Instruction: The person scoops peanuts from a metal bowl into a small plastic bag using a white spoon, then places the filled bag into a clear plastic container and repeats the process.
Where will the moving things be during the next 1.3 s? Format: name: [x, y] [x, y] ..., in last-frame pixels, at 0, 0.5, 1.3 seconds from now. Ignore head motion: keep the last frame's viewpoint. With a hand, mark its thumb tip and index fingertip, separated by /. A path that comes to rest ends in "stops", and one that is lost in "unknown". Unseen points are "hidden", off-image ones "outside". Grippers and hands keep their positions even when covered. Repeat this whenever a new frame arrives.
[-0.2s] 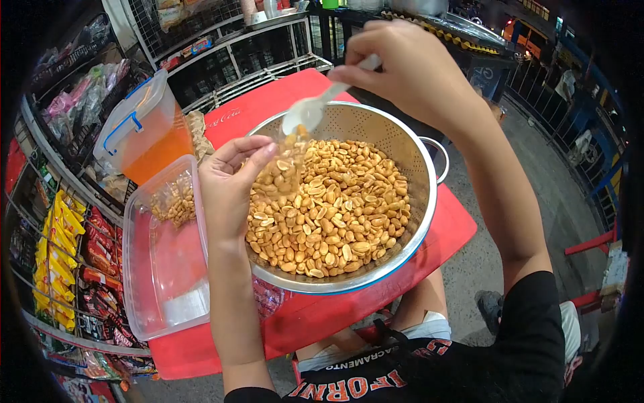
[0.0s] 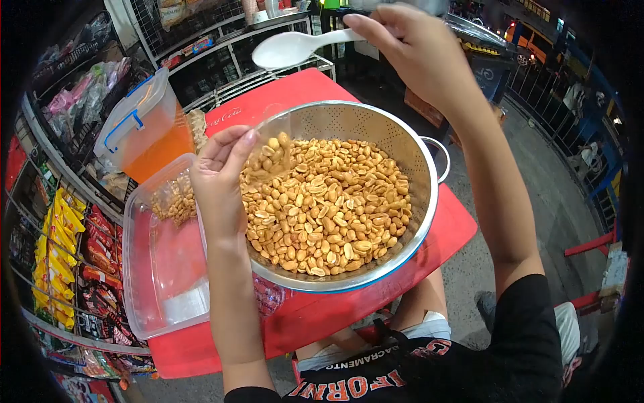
white plastic spoon: [307, 44] [325, 60] [344, 75]
small clear plastic bag of peanuts: [268, 152] [271, 151] [290, 144]
left hand: [249, 137]/[244, 128] [243, 137]/[240, 126] [277, 141]/[271, 129]
right hand: [347, 29]/[367, 38] [281, 127]/[278, 128] [298, 123]/[292, 124]

